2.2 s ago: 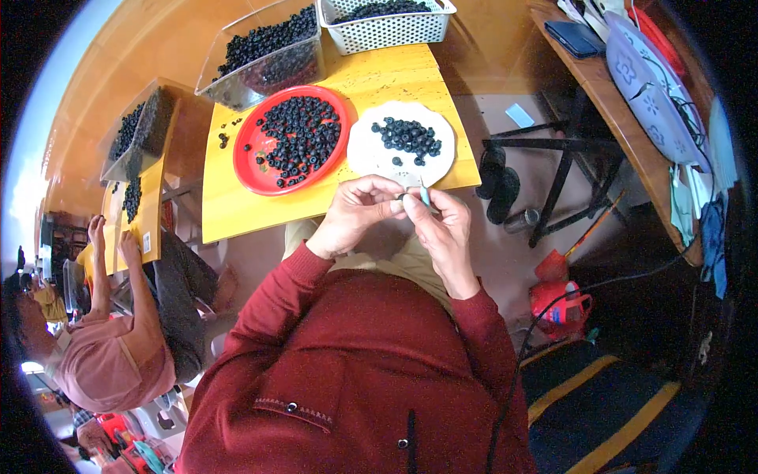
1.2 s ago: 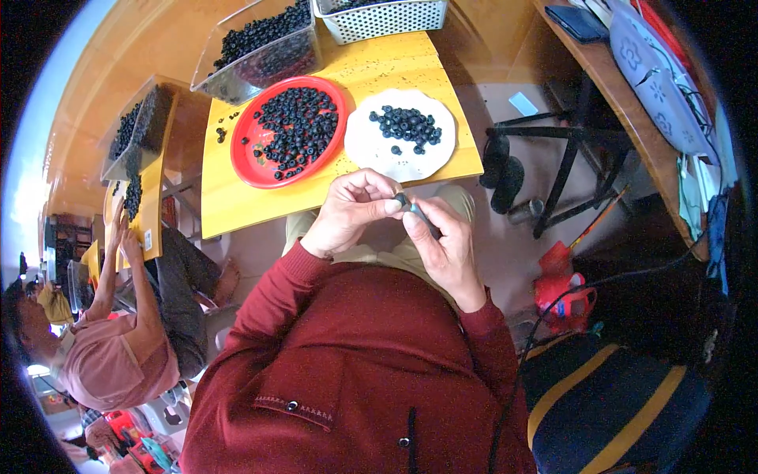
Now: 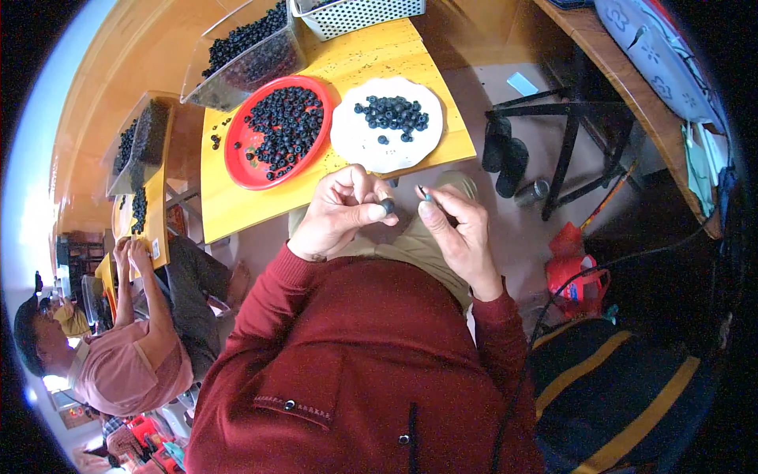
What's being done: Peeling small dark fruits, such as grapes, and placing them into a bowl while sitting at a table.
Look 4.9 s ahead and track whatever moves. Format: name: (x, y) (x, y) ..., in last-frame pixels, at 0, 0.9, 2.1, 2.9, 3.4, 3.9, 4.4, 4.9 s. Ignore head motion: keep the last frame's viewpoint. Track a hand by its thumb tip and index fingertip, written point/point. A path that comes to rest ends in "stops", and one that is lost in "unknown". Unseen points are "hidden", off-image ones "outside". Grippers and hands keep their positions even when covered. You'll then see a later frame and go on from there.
small teal-handled knife: (428, 198) (432, 214) (448, 224) (426, 204) (407, 190) (412, 189) (394, 198) (394, 203)
small dark fruit: (383, 140) (383, 140) (382, 145) (372, 169) (375, 182) (380, 190) (382, 184) (382, 192)
left hand: (381, 210)/(357, 203) (290, 151)/(284, 141) (383, 152)/(384, 142) (363, 174)/(366, 161) (363, 186)/(370, 173) (367, 194)/(377, 181) stops
right hand: (422, 205)/(421, 192) (416, 216)/(415, 211) (434, 221)/(430, 219) (408, 203)/(407, 199) (386, 192)/(387, 183) (391, 191)/(386, 183) (391, 203)/(393, 178) (394, 208)/(395, 186)

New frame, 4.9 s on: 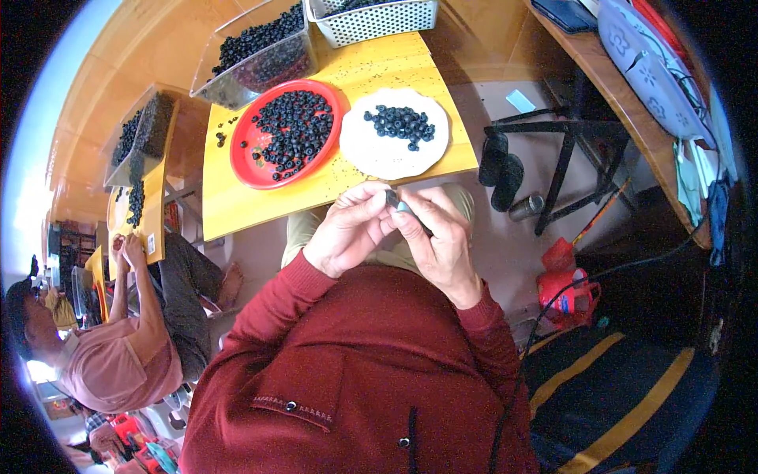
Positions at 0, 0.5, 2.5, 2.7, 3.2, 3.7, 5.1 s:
small teal-handled knife: (403, 207) (410, 214) (435, 208) (436, 213) (451, 236) (462, 243) (377, 195)
small dark fruit: (391, 197) (390, 201) (364, 199) hidden hidden hidden hidden
small dark fruit: (413, 147) (413, 147) (413, 147) (413, 147) hidden hidden (359, 178)
left hand: (375, 196)/(386, 188) (371, 200)/(385, 192) (356, 201)/(359, 195) (311, 161)/(309, 156) (397, 159)/(404, 150) (402, 157)/(409, 152) (348, 177)/(360, 176)
right hand: (403, 212)/(404, 192) (410, 220)/(411, 196) (419, 213)/(417, 219) (422, 215)/(421, 223) (438, 236)/(435, 239) (450, 241)/(446, 244) (374, 202)/(379, 180)

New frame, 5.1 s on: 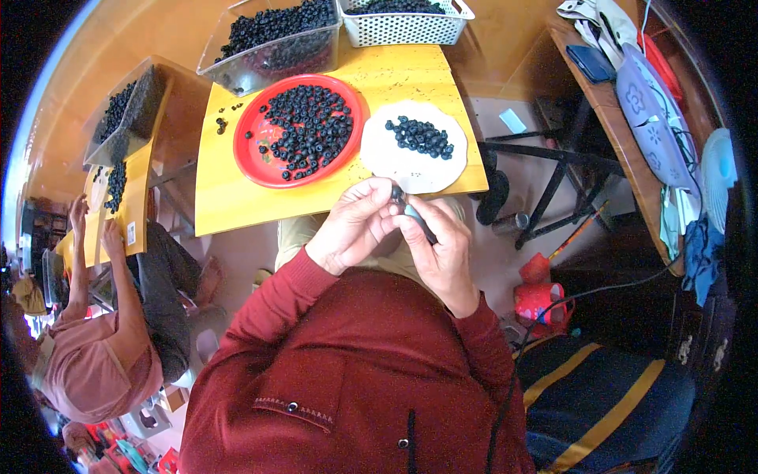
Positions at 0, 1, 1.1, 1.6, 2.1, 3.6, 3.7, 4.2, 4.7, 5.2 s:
small teal-handled knife: (410, 211) (417, 225) (417, 226) (427, 225) (445, 213) (473, 256) (475, 257) (484, 262) (474, 271) (465, 261)
small dark fruit: (396, 192) (403, 211) (403, 212) (411, 216) hidden hidden hidden hidden hidden hidden
small dark fruit: hidden hidden hidden hidden hidden hidden hidden (415, 164) (417, 172) (408, 179)
left hand: (379, 188)/(391, 189) (387, 203)/(398, 204) (389, 204)/(394, 208) (395, 211)/(405, 211) (397, 220)/(398, 216) (395, 156)/(403, 146) (397, 159)/(406, 150) (417, 171)/(417, 162) (416, 180)/(417, 170) (404, 187)/(405, 177)
right hand: (407, 218)/(412, 196) (414, 233)/(418, 214) (418, 233)/(419, 217) (422, 234)/(424, 214) (436, 215)/(427, 212) (467, 256)/(459, 257) (468, 256)/(460, 259) (477, 260)/(472, 260) (467, 270)/(463, 273) (455, 259)/(454, 260)

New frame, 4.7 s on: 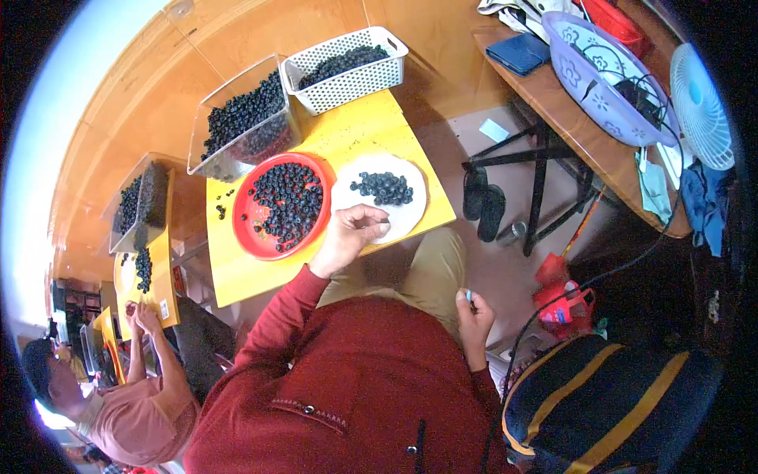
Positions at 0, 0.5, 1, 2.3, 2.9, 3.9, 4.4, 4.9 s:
small teal-handled knife: (468, 295) (451, 289) (412, 264) (361, 269) (389, 263) (378, 274) (380, 277) (384, 284)
small dark fruit: (385, 220) (375, 230) hidden (352, 256) (349, 266) (371, 263) (372, 267) (373, 275)
left hand: (385, 228)/(385, 219) (373, 238)/(372, 230) unknown
right hand: (459, 295)/(459, 299) (441, 289)/(442, 290) (400, 267)/(407, 253) (357, 276)/(361, 253) (386, 269)/(391, 252) (373, 281)/(381, 255) (379, 282)/(383, 259) (383, 289)/(386, 268)

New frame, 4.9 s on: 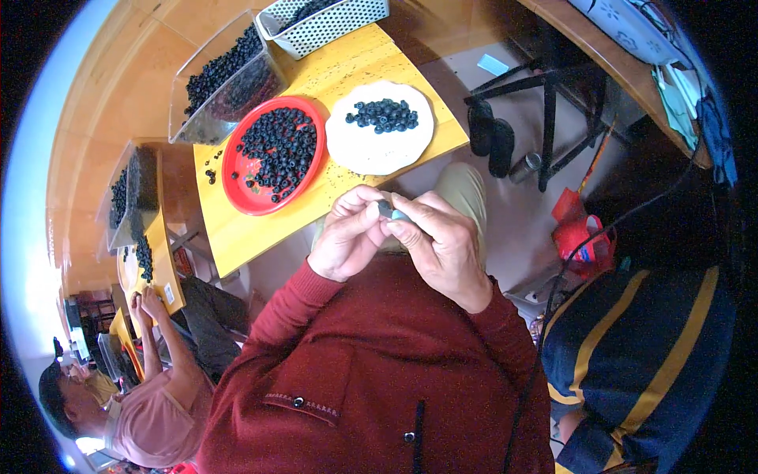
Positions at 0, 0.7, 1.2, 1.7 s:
small teal-handled knife: (398, 216) (434, 201) (425, 205) (433, 208)
small dark fruit: (384, 207) (377, 214) (366, 196) hidden
left hand: (369, 208)/(378, 196) (367, 213)/(374, 212) (353, 198)/(360, 191) (285, 146)/(281, 140)
right hand: (398, 221)/(398, 196) (432, 205)/(431, 190) (423, 210)/(423, 195) (429, 213)/(428, 200)

